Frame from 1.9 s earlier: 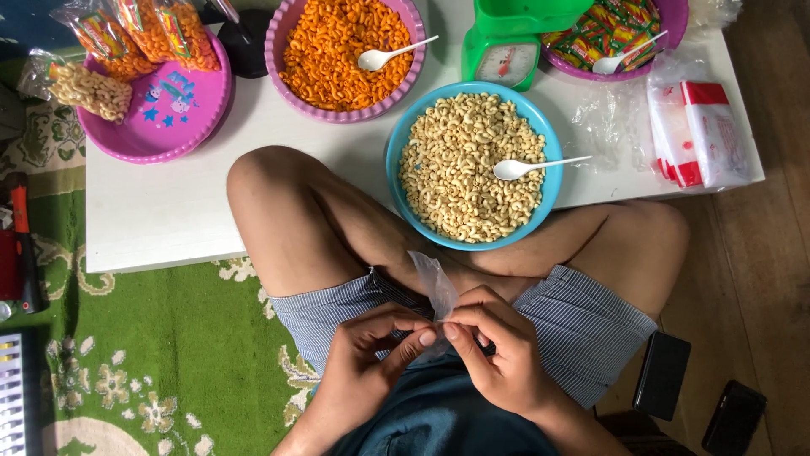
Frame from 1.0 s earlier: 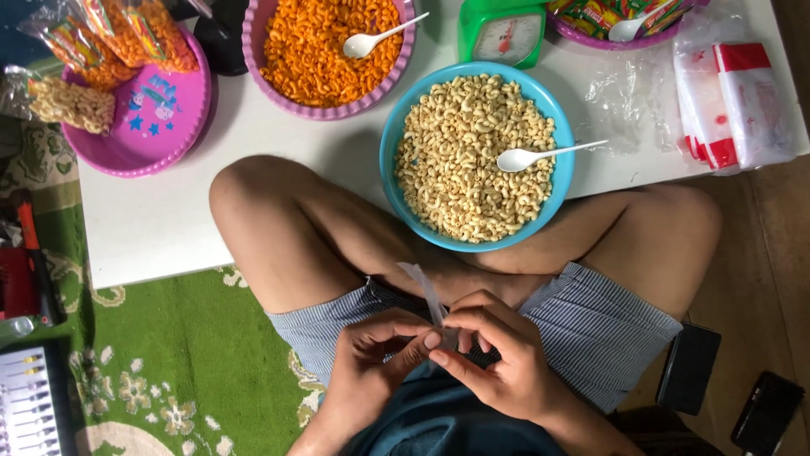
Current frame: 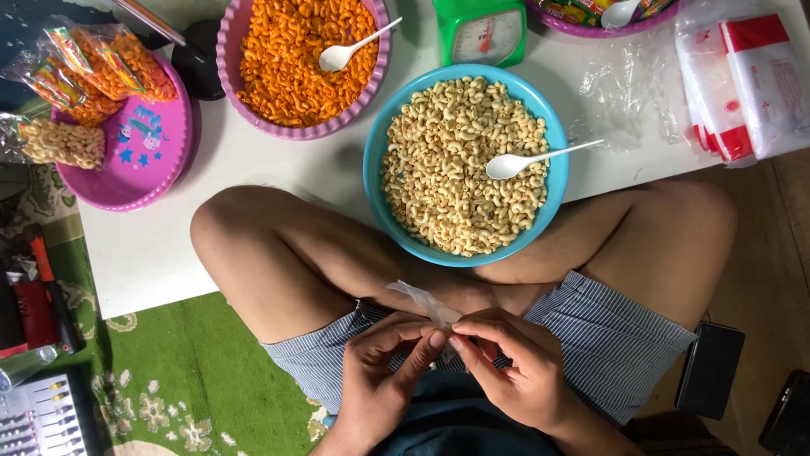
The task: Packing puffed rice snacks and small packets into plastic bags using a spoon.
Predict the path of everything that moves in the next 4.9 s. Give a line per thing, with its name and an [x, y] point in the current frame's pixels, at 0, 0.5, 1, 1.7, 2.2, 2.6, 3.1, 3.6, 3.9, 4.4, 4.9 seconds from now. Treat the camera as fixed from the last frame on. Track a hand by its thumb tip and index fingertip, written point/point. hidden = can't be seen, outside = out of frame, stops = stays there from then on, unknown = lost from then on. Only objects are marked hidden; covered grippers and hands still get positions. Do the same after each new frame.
small clear plastic bag: [432, 309] [439, 313] [446, 304] [434, 302] [432, 292] [430, 297] [433, 305] [437, 311] [443, 309] [443, 316] [440, 295]
left hand: [443, 338]/[450, 334] [447, 345]/[451, 334] [448, 344]/[448, 340] [450, 330]/[447, 335] [453, 331]/[447, 330] [432, 331]/[427, 342] [427, 330]/[421, 343] [435, 320]/[437, 323] [450, 331]/[436, 309] [440, 314]/[442, 314] [411, 297]/[413, 301]
right hand: [454, 339]/[455, 328] [464, 335]/[461, 327] [461, 338]/[459, 332] [465, 332]/[465, 337] [463, 325]/[487, 321] [488, 317]/[502, 321] [457, 322]/[444, 297] [450, 314]/[444, 306] [456, 309]/[452, 307] [459, 319]/[450, 311] [491, 295]/[486, 295]

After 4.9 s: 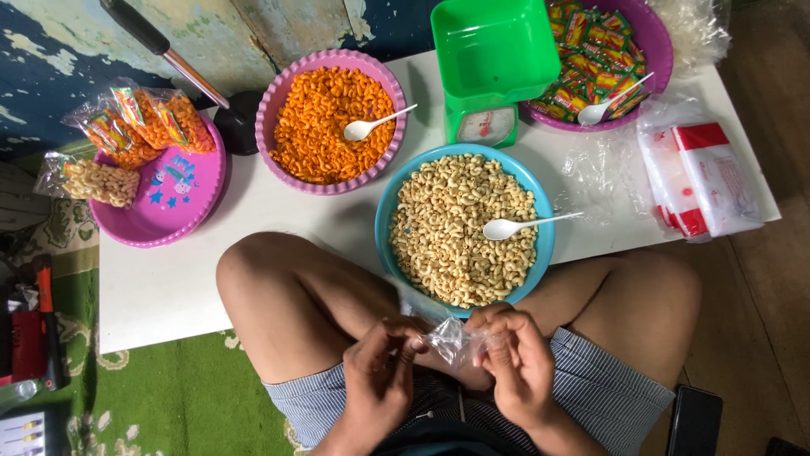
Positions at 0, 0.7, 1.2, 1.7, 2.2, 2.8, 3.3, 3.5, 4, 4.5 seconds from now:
small clear plastic bag: [445, 337] [469, 195] [452, 194] [459, 196] [463, 179] [460, 173] [468, 167] [460, 170] [456, 172] [439, 185]
left hand: [421, 336]/[422, 341] [451, 185]/[444, 183] [440, 186]/[439, 180] [455, 191]/[459, 184] [434, 177]/[435, 180] [461, 193]/[466, 188] [450, 186]/[446, 185] [453, 187]/[450, 186] [459, 198]/[453, 189] [440, 190]/[442, 178]
right hand: [490, 340]/[485, 340] [510, 165]/[507, 161] [471, 197]/[465, 205] [477, 205]/[475, 203] [485, 201]/[495, 181] [467, 200]/[468, 199] [487, 194]/[500, 197] [473, 203]/[490, 186] [471, 206]/[480, 198] [477, 201]/[474, 183]

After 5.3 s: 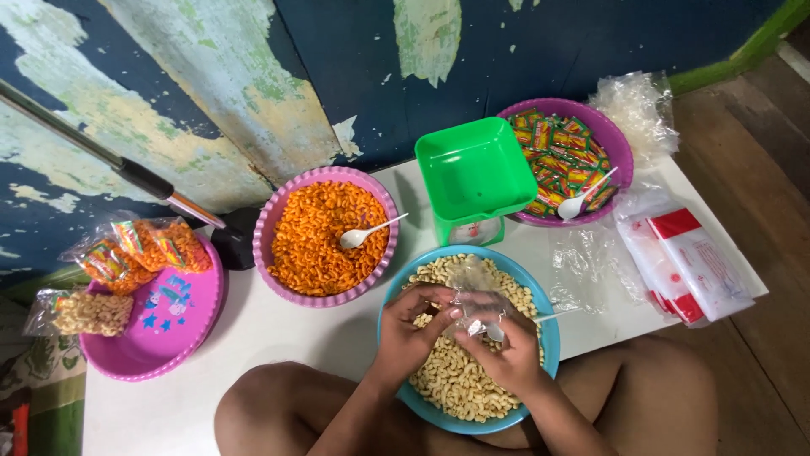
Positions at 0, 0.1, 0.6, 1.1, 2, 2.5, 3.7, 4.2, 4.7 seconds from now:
small clear plastic bag: [475, 301] [469, 304] [464, 294] [472, 304] [467, 294] [453, 299] [472, 301] [467, 310] [468, 293]
left hand: [459, 310]/[453, 296] [453, 304]/[450, 298] [436, 297]/[437, 300] [445, 309]/[448, 301] [439, 299]/[436, 299] [433, 296]/[433, 287] [463, 318]/[471, 309] [468, 316]/[468, 311] [435, 296]/[436, 294]
right hand: [457, 335]/[464, 321] [468, 341]/[462, 317] [487, 312]/[494, 303] [489, 309]/[487, 298] [498, 304]/[501, 300] [460, 324]/[458, 303] [473, 314]/[476, 304] [478, 318]/[471, 309] [504, 301]/[500, 297]

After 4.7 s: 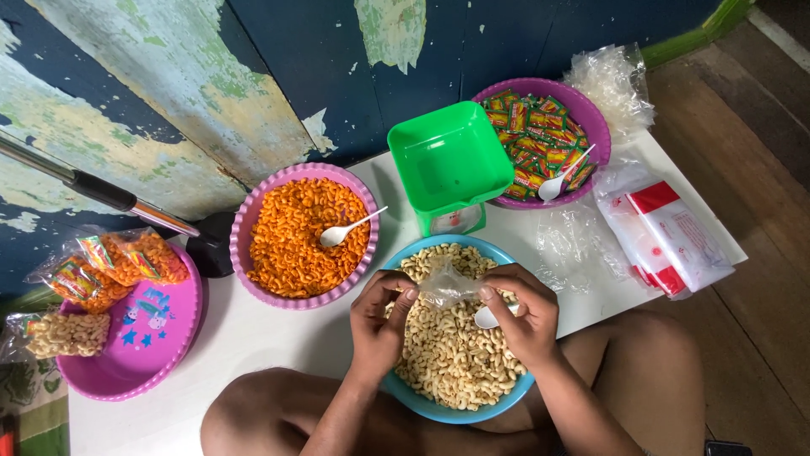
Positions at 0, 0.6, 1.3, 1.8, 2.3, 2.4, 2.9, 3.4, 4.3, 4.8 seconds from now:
small clear plastic bag: [448, 285] [450, 290] [441, 281] [441, 281] [435, 278] [436, 277] [434, 278] [433, 278] [450, 286] [458, 289]
white plastic spoon: [504, 312] [504, 312] [504, 312] [498, 308] [510, 272] [510, 271] [507, 277] [505, 279] [520, 277] [478, 299]
left hand: [415, 290]/[415, 289] [420, 290]/[421, 292] [404, 285]/[408, 286] [404, 285]/[408, 286] [401, 283]/[404, 284] [401, 283]/[405, 282] [399, 284]/[403, 281] [399, 284]/[403, 281] [428, 296]/[431, 298] [443, 307]/[445, 306]
right hand: [485, 291]/[481, 286] [479, 289]/[475, 287] [543, 305]/[544, 280] [494, 306]/[494, 299] [514, 274]/[513, 273] [508, 269]/[507, 268] [512, 270]/[511, 265] [521, 263]/[520, 260] [540, 274]/[542, 272] [470, 319]/[475, 307]

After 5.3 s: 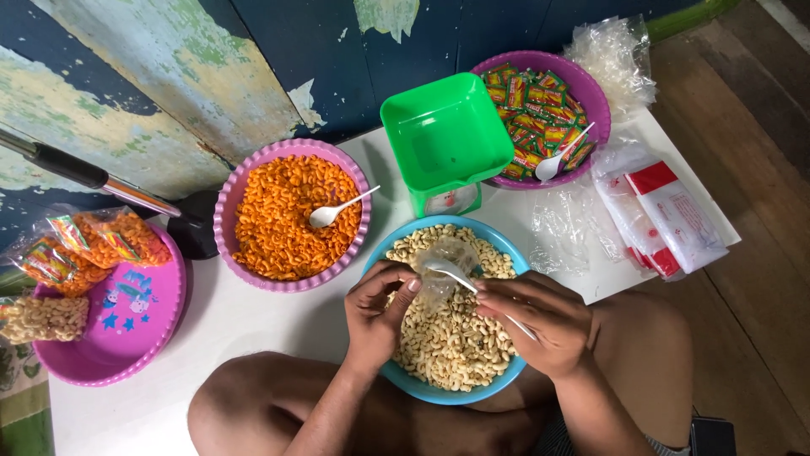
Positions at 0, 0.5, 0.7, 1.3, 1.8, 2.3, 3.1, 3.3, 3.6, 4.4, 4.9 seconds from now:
small clear plastic bag: [443, 270] [410, 259] [411, 258] [410, 260] [409, 259] [406, 262] [411, 262] [412, 262] [412, 262] [414, 261] [405, 260]
white plastic spoon: [477, 293] [524, 251] [509, 247] [492, 255] [465, 281] [487, 278] [502, 264] [505, 263] [507, 261] [497, 267] [489, 270]
left hand: [420, 281]/[420, 280] [380, 263]/[381, 264] [381, 264]/[382, 265] [381, 264]/[382, 265] [379, 263]/[382, 264] [379, 262]/[380, 263] [384, 263]/[383, 264] [384, 263]/[385, 264] [383, 263]/[384, 264] [384, 264]/[385, 265] [377, 270]/[377, 271]
right hand: [478, 304]/[482, 295] [537, 246]/[536, 246] [514, 245]/[510, 248] [483, 254]/[481, 253] [462, 282]/[457, 286] [508, 287]/[495, 282] [506, 258]/[507, 259] [512, 254]/[511, 253] [511, 253]/[511, 250] [495, 266]/[494, 260] [503, 257]/[501, 255]

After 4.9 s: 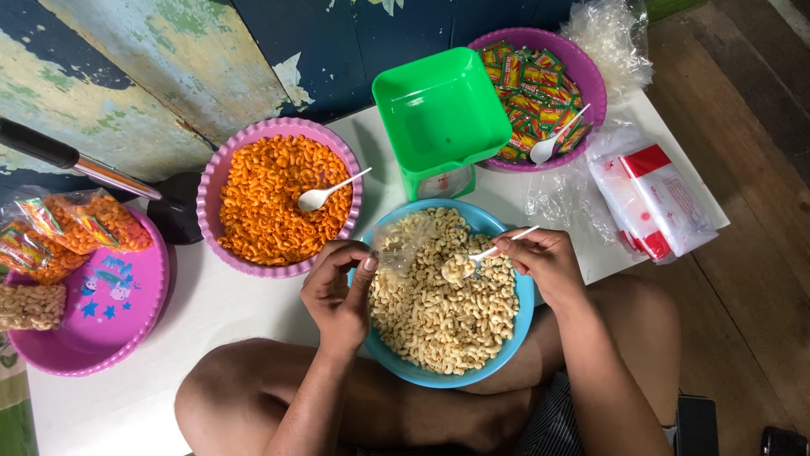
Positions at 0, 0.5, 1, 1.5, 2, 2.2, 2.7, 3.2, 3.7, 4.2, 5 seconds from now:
small clear plastic bag: [400, 244] [387, 253] [416, 250] [425, 252] [440, 256] [443, 258] [448, 264] [444, 261] [428, 263] [427, 281] [444, 299]
white plastic spoon: [483, 255] [485, 254] [497, 249] [518, 247] [496, 252] [490, 259] [488, 271] [476, 282] [538, 251] [478, 278] [482, 302]
left hand: [371, 255]/[372, 255] [366, 268]/[368, 272] [392, 264]/[395, 270] [401, 262]/[407, 266] [422, 270]/[425, 271] [426, 271]/[432, 273] [430, 272]/[434, 274] [419, 267]/[421, 267] [395, 260]/[397, 261] [391, 259]/[391, 260] [425, 269]/[425, 271]
right hand: [498, 241]/[496, 239] [495, 243]/[495, 238] [515, 236]/[513, 231] [549, 234]/[547, 232] [515, 248]/[514, 245] [505, 257]/[506, 250] [491, 273]/[484, 261] [482, 286]/[471, 281] [575, 242]/[563, 235] [485, 269]/[468, 267] [443, 307]/[432, 281]

